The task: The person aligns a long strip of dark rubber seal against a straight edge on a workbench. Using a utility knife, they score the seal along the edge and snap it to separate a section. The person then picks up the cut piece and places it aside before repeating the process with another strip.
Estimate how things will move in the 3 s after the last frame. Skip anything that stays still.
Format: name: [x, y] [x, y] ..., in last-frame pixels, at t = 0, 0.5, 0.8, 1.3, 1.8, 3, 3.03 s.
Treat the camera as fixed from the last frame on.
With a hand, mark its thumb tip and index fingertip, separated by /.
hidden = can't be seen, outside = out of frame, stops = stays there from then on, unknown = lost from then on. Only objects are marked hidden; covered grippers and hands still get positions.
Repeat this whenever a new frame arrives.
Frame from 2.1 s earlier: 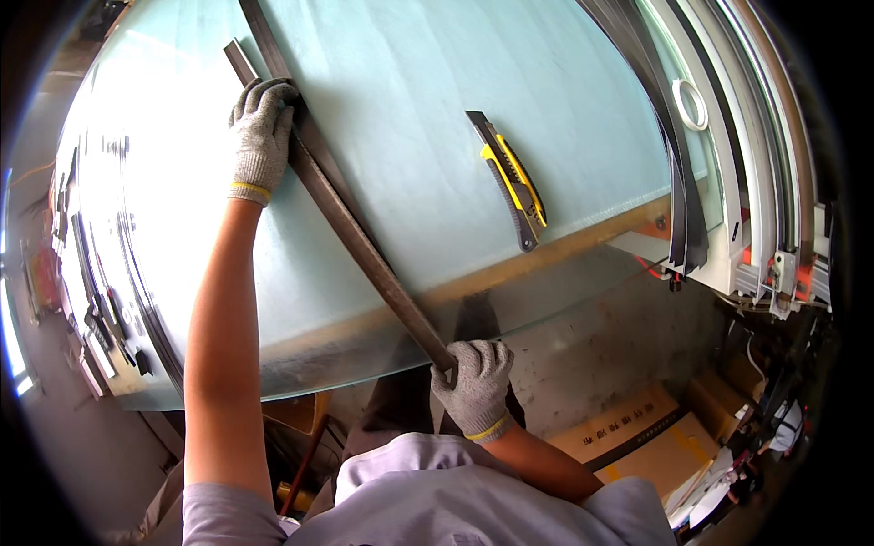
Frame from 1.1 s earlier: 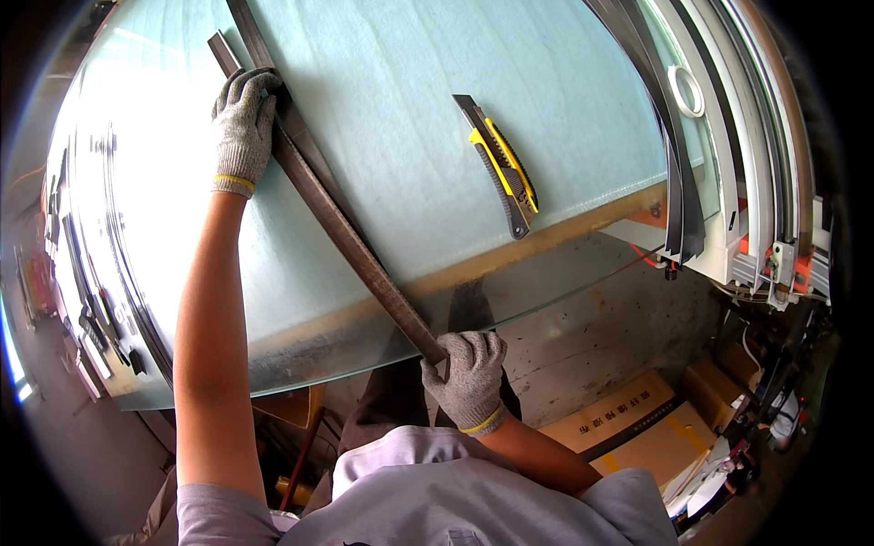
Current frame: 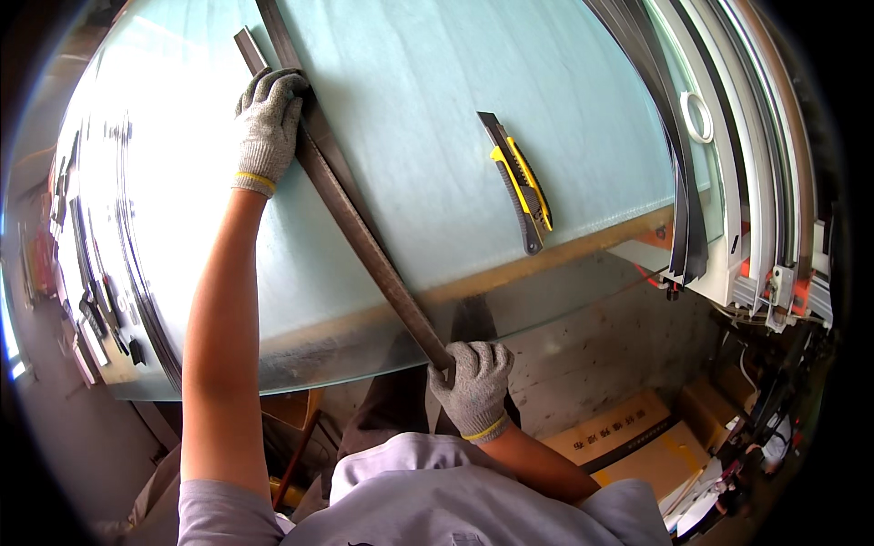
left hand: [296, 98]/[299, 81] [299, 98]/[301, 82] [300, 97]/[301, 82] [299, 100]/[302, 83] [296, 98]/[299, 80] [301, 151]/[276, 128] [314, 173]/[284, 144]
right hand: [437, 367]/[450, 348] [435, 368]/[450, 347] [436, 368]/[449, 348] [435, 368]/[450, 348] [435, 368]/[448, 347] [518, 226]/[546, 187] [513, 221]/[545, 181]

